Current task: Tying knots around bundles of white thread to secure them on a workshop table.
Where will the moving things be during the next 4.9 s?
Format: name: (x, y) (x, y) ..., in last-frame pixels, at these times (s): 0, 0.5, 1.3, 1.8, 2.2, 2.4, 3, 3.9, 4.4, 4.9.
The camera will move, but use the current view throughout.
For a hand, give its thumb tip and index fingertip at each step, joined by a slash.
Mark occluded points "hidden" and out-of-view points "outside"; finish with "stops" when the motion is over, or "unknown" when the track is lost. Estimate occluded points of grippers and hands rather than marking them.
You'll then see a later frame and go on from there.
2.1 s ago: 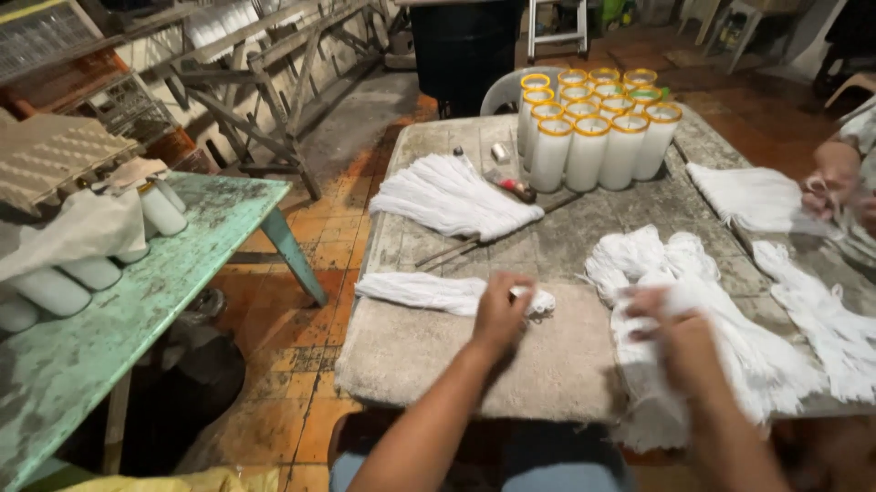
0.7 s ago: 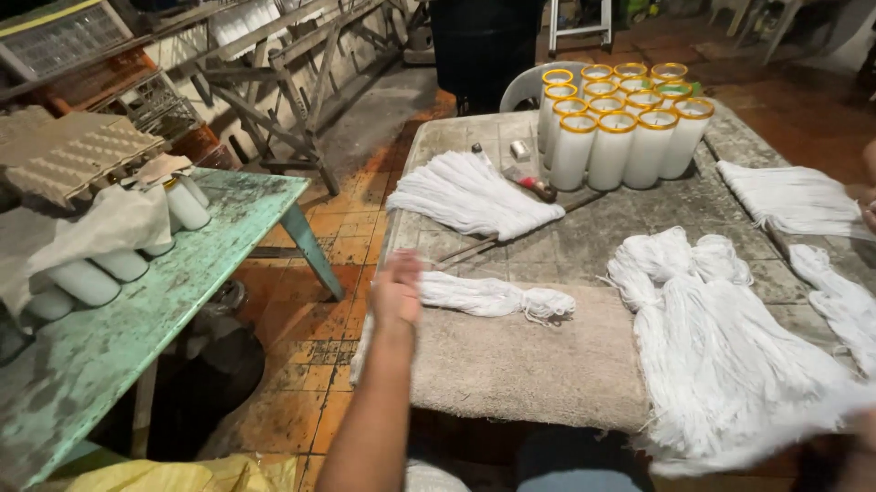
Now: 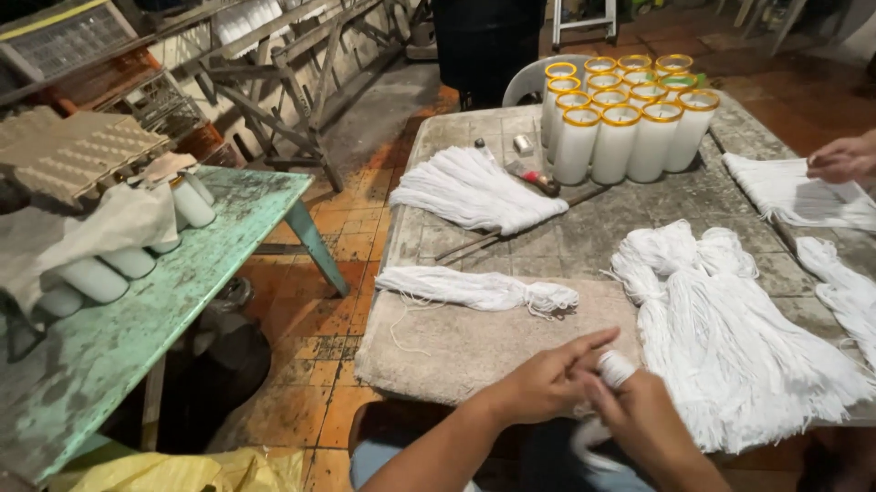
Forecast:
hank of knotted white threads: (615, 370) (729, 324) (727, 322) (695, 396) (755, 393) (734, 392) (621, 388) (596, 364) (593, 363) (543, 402)
left hand: (594, 367)/(611, 342) (444, 329)/(444, 343) (455, 327)/(455, 330) (477, 351)/(472, 349) (478, 351)/(473, 351) (481, 349)/(476, 349) (553, 372)/(554, 367) (541, 361)/(539, 356) (539, 362)/(535, 363) (535, 361)/(536, 362)
right hand: (584, 375)/(577, 386) (696, 321)/(692, 326) (694, 318)/(688, 327) (717, 320)/(723, 313) (775, 328)/(798, 310) (756, 320)/(786, 304) (561, 379)/(574, 350) (556, 361)/(552, 364) (552, 364)/(550, 361) (524, 443)/(520, 392)

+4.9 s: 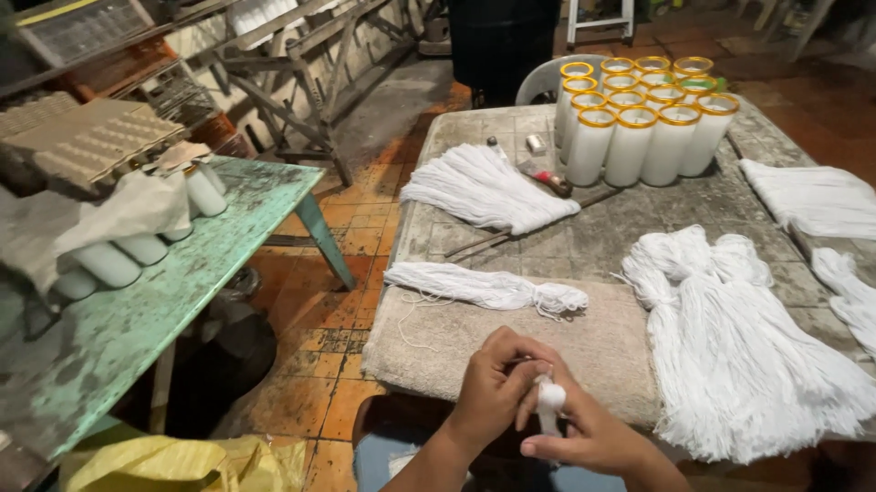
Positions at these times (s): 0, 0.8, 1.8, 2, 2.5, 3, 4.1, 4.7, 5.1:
hank of knotted white threads: (550, 403) (611, 349) (644, 349) (658, 416) (665, 420) (670, 420) (680, 414) (690, 415) (689, 412)
left hand: (544, 362)/(544, 363) (428, 346)/(425, 345) (539, 354)/(545, 358) (470, 319)/(477, 329) (511, 328)/(515, 333) (559, 349)/(553, 348) (567, 336)/(567, 340) (575, 326)/(574, 331) (488, 311)/(487, 315)
right hand: (529, 444)/(527, 392) (579, 359)/(575, 329) (603, 347)/(598, 350) (664, 330)/(666, 330) (672, 332)/(671, 342) (688, 323)/(676, 331) (702, 325)/(686, 328) (749, 320)/(743, 331) (752, 325)/(754, 335)

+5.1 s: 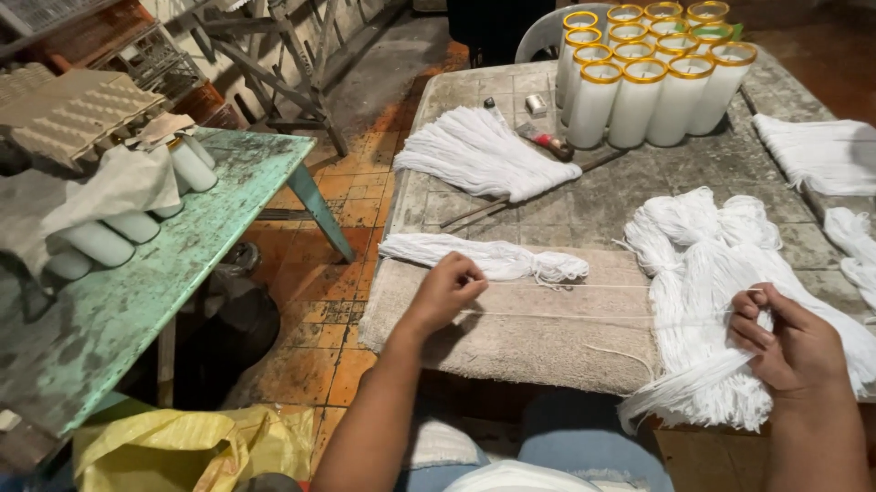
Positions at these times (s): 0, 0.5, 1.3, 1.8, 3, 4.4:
hank of knotted white threads: (691, 379) (690, 382) (745, 370) (630, 320) (621, 325) (751, 365)
left hand: (487, 283)/(486, 286) (468, 311)/(466, 314) (484, 307)/(478, 302) (582, 322)/(587, 309) (574, 326)/(571, 326) (554, 265)/(552, 267)
right hand: (761, 291)/(762, 301) (748, 292)/(750, 305) (743, 297)/(749, 297) (590, 317)/(596, 311) (581, 318)/(577, 322) (687, 245)/(664, 257)

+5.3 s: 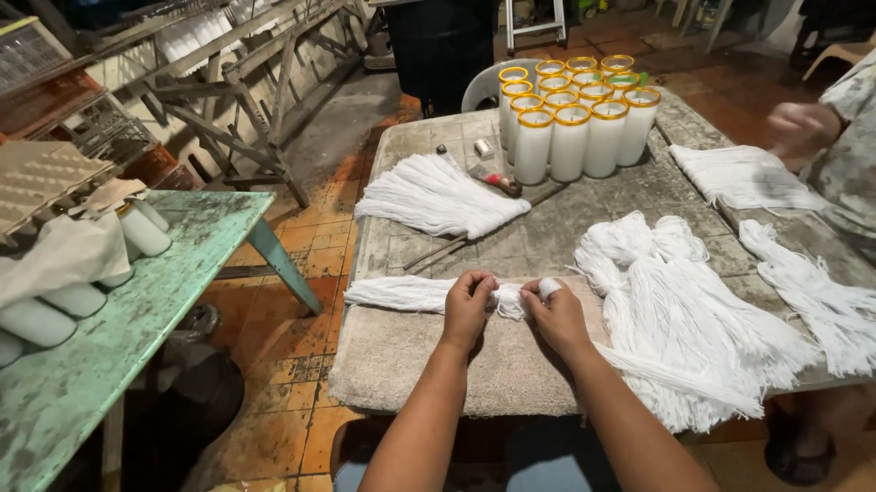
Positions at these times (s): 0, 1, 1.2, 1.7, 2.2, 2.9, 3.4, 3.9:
hank of knotted white threads: (643, 369) (651, 368) (651, 371) (656, 371) (719, 293) (570, 308) (675, 312) (675, 315)
left hand: (495, 279)/(496, 279) (519, 295)/(519, 284) (521, 295)/(518, 289) (519, 291)/(513, 291) (500, 285)/(506, 272) (547, 306)/(562, 275) (426, 337)/(423, 344) (403, 337)/(404, 336)
right hand: (522, 294)/(522, 291) (521, 296)/(519, 296) (520, 299)/(517, 297) (525, 291)/(524, 294) (763, 239)/(755, 240) (544, 319)/(548, 321) (641, 314)/(639, 314) (645, 309)/(636, 331)

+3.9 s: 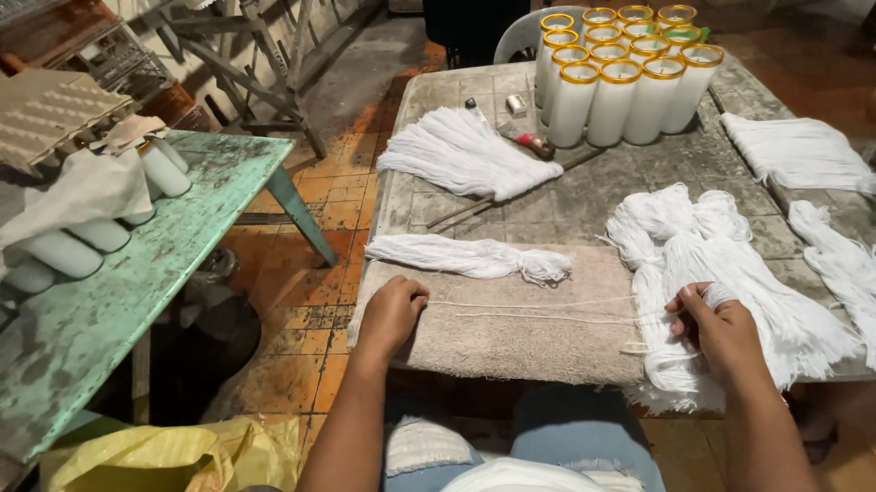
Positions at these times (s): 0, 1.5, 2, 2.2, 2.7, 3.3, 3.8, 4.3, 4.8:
hank of knotted white threads: (717, 297) (807, 300) (601, 318) (607, 320) (596, 326) (613, 331) (568, 365) (828, 340) (605, 253)
left hand: (427, 298)/(427, 296) (463, 315)/(456, 313) (563, 319)/(573, 307) (555, 321)/(554, 322) (548, 315)/(548, 309) (556, 324)/(555, 323) (558, 322)/(561, 322) (512, 303)/(515, 304) (525, 283)/(537, 262)
right hand: (685, 288)/(672, 310) (749, 285)/(741, 290) (566, 314)/(561, 304) (565, 315)/(565, 320) (554, 325)/(554, 325) (567, 326)/(567, 322) (544, 387)/(533, 308) outside (569, 267)/(573, 265)

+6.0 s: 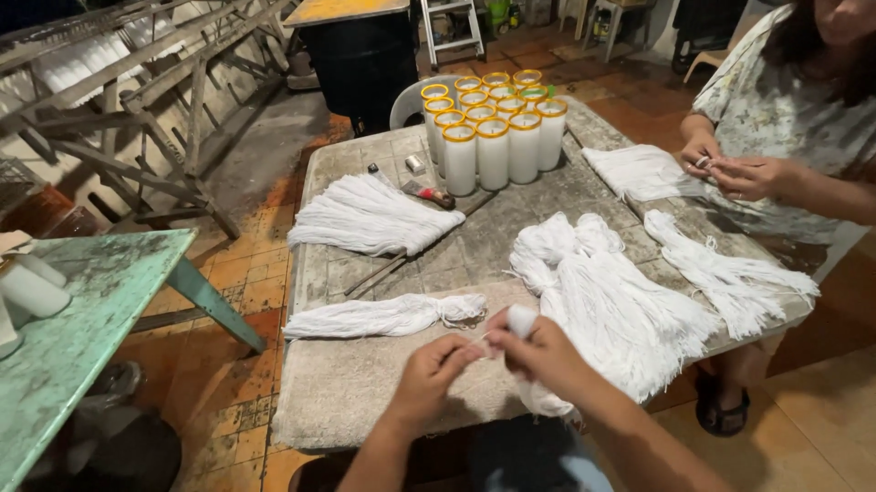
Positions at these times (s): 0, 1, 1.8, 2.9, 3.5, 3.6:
hank of knotted white threads: (521, 325) (549, 388) (545, 387) (509, 343) (500, 350) (503, 350)
left hand: (473, 350)/(480, 349) (342, 351)/(343, 346) (371, 370)/(367, 371) (467, 355)/(472, 347) (456, 352)/(454, 346) (456, 353)/(454, 349)
right hand: (492, 336)/(489, 345) (573, 306)/(567, 312) (565, 310)/(565, 316) (469, 351)/(472, 351) (466, 360)/(466, 361) (469, 356)/(468, 359)

